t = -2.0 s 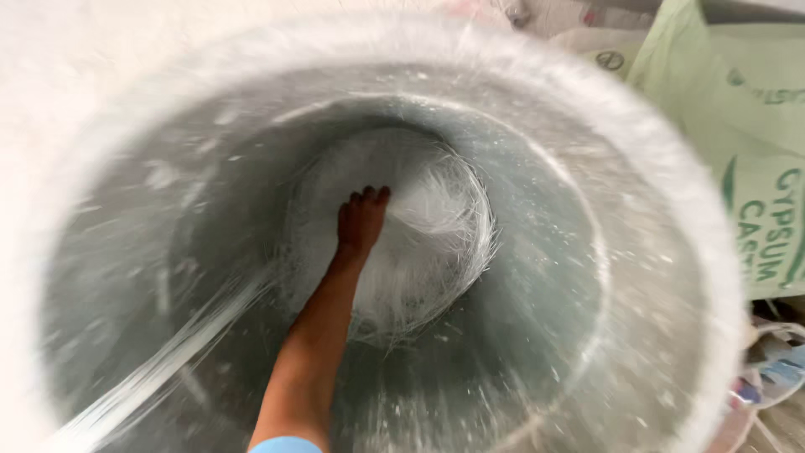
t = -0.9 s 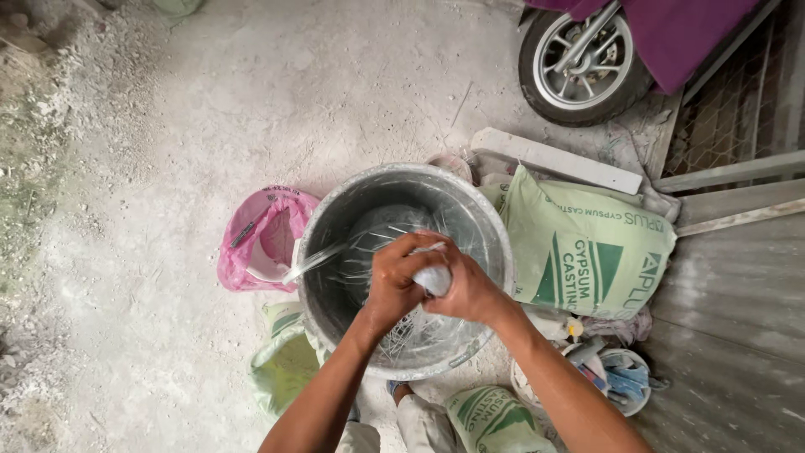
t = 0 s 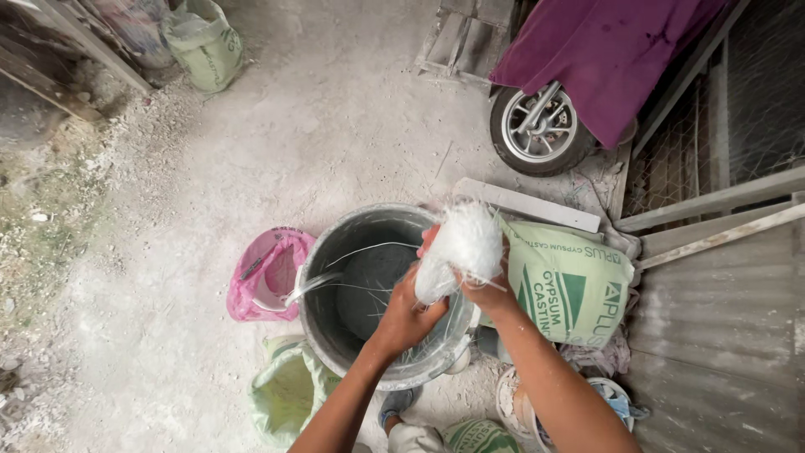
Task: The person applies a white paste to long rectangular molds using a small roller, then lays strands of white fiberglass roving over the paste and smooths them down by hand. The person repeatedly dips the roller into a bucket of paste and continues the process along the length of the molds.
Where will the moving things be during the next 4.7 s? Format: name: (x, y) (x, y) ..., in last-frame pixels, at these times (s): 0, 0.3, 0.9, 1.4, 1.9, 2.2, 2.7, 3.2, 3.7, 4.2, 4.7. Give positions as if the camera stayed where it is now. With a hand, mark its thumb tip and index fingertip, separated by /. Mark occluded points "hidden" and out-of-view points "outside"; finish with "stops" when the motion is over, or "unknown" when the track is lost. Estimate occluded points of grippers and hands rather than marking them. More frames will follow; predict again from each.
bundle of white fiberglass strands: (458, 252) (513, 205) (538, 292) outside outside outside hidden outside hidden hidden outside
left hand: (441, 302)/(442, 275) (416, 307)/(421, 289) (399, 289)/(396, 264) outside outside outside outside outside outside outside outside
right hand: (444, 256)/(439, 231) (552, 208)/(523, 184) (538, 274)/(535, 253) outside outside outside unknown

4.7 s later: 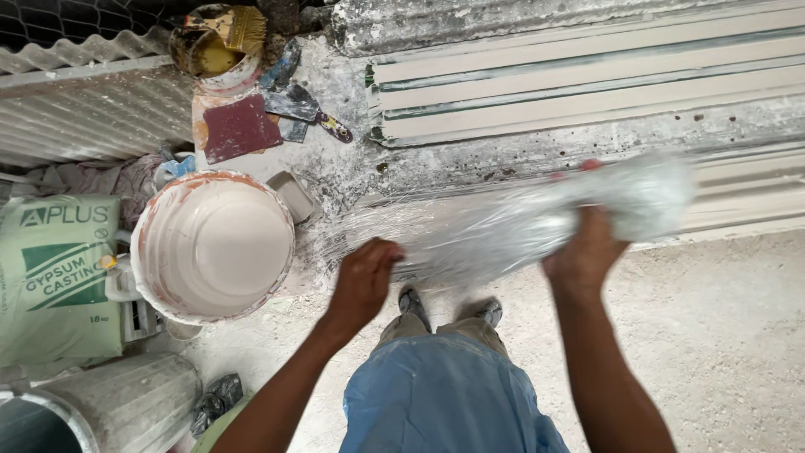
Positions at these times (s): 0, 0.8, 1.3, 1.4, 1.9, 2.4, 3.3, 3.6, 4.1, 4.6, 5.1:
bundle of white fiberglass strands: (566, 208) (503, 225) (683, 197) (656, 204) (600, 168) (647, 174) outside (746, 167) outside outside outside
left hand: (399, 251)/(404, 251) (399, 262)/(407, 259) (344, 258)/(332, 265) (342, 259)/(330, 261) (436, 254)/(441, 254) (550, 240)/(538, 230) (519, 239)/(505, 239) (602, 241)/(583, 229) (571, 223)/(555, 213) (587, 227)/(574, 220) (663, 224)/(662, 211)
right hand: (592, 192)/(610, 177) (519, 211)/(541, 189) (678, 197)/(704, 189) (660, 197)/(691, 180) (637, 132)/(657, 115) (667, 151)/(664, 132) outside outside outside outside outside

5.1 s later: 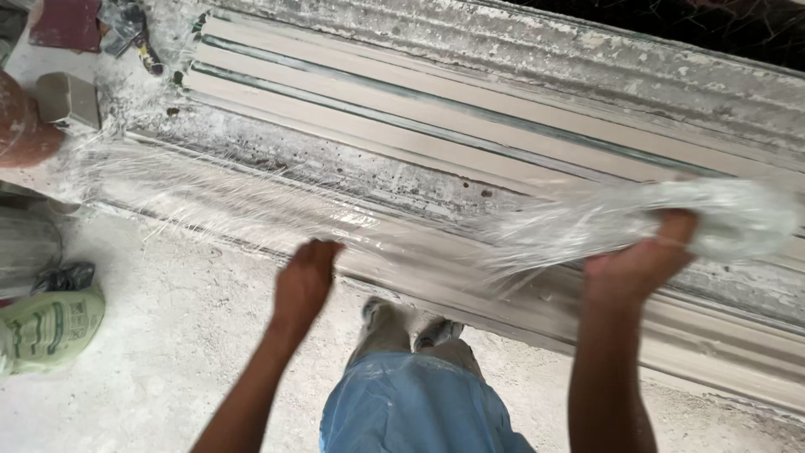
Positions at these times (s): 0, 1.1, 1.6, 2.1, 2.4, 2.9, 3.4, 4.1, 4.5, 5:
bundle of white fiberglass strands: (648, 216) (624, 267) (631, 290) (615, 304) outside outside outside outside outside outside
left hand: (322, 262)/(331, 250) (373, 284)/(383, 278) (412, 295)/(416, 293) (459, 327)/(467, 323) (426, 295)/(399, 272) (500, 311)/(492, 304) (552, 331)/(549, 328) (539, 325)/(528, 306) (635, 371)/(635, 369) (755, 422)/(752, 406)
right hand: (668, 199)/(663, 187) (658, 269)/(658, 240) (681, 292)/(678, 257) (689, 297)/(677, 273) outside outside outside outside outside outside

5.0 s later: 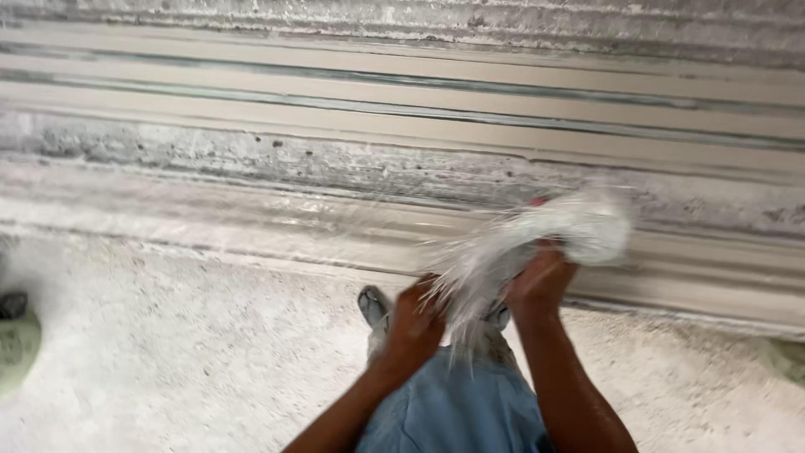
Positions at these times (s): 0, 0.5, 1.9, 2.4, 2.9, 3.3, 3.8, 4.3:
bundle of white fiberglass strands: (535, 239) (634, 231) (752, 257) (724, 259) outside outside outside outside
left hand: (445, 295)/(451, 283) (484, 280)/(472, 260) (540, 307)/(544, 305) (639, 327)/(641, 314) (673, 305)/(653, 284) (585, 282)/(572, 274) (672, 298)/(669, 297) (738, 321)/(733, 320)
right hand: (609, 219)/(596, 207) (656, 210)/(650, 195) (788, 245)/(770, 229) outside outside outside outside outside

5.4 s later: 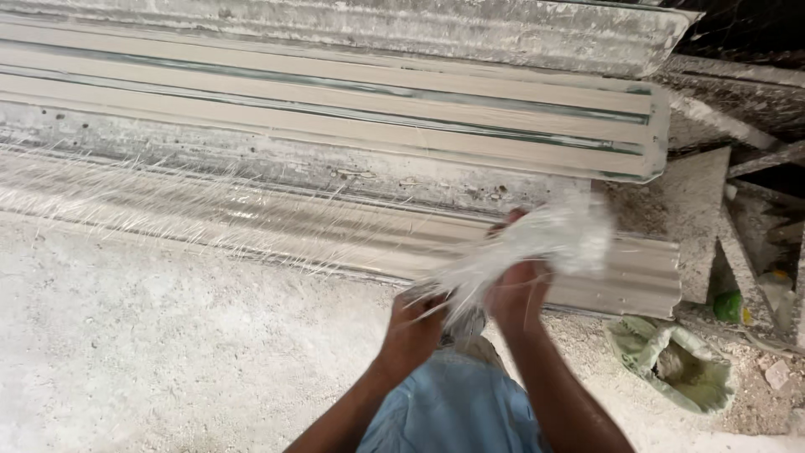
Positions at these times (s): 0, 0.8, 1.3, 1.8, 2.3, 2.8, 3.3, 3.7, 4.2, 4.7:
bundle of white fiberglass strands: (528, 245) (697, 231) (655, 268) (709, 283) outside outside outside (804, 297) outside outside
left hand: (427, 291)/(438, 275) (418, 266)/(416, 272) (475, 290)/(476, 299) (602, 319)/(597, 307) (536, 281)/(505, 268) (539, 275)/(520, 273) (585, 282)/(566, 286) (647, 320)/(646, 316) (697, 322)/(682, 297) (632, 275)/(608, 262)
right hand: (597, 210)/(567, 190) (761, 241)/(730, 207) (722, 265)/(691, 235) (790, 243)/(748, 222) outside outside outside outside outside outside

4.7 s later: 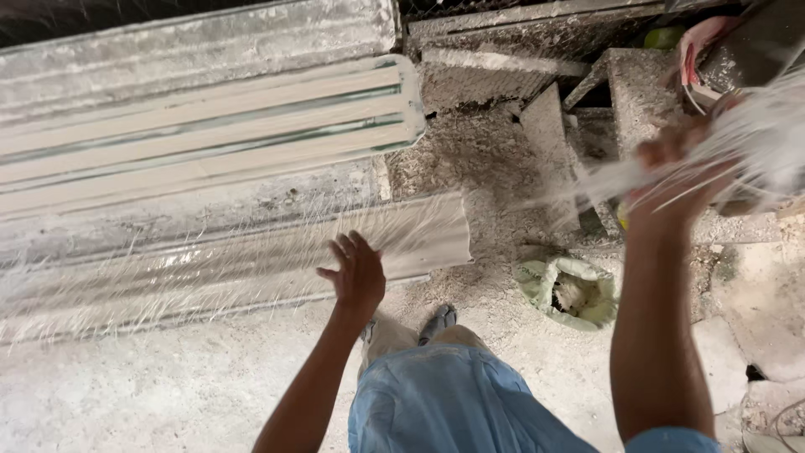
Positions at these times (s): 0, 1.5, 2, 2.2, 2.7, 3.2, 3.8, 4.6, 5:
bundle of white fiberglass strands: (723, 151) (650, 207) (735, 228) (729, 222) (670, 212) (657, 215) (614, 212) (542, 218) (711, 185)
left hand: (387, 242)/(372, 236) (445, 251)/(446, 255) (403, 249)/(392, 256) (398, 239)/(390, 246) (397, 225)/(385, 207) (429, 219)/(428, 216) (442, 216)/(440, 216) (459, 255)/(462, 254) (390, 239)/(383, 244)
right hand: (735, 136)/(715, 104) (665, 193)/(643, 175) (747, 204)/(741, 184) (737, 201)/(726, 185) (681, 194)/(655, 181) (647, 198)/(636, 185) (604, 195)/(595, 185) (550, 208)/(531, 187) (728, 156)/(702, 143)

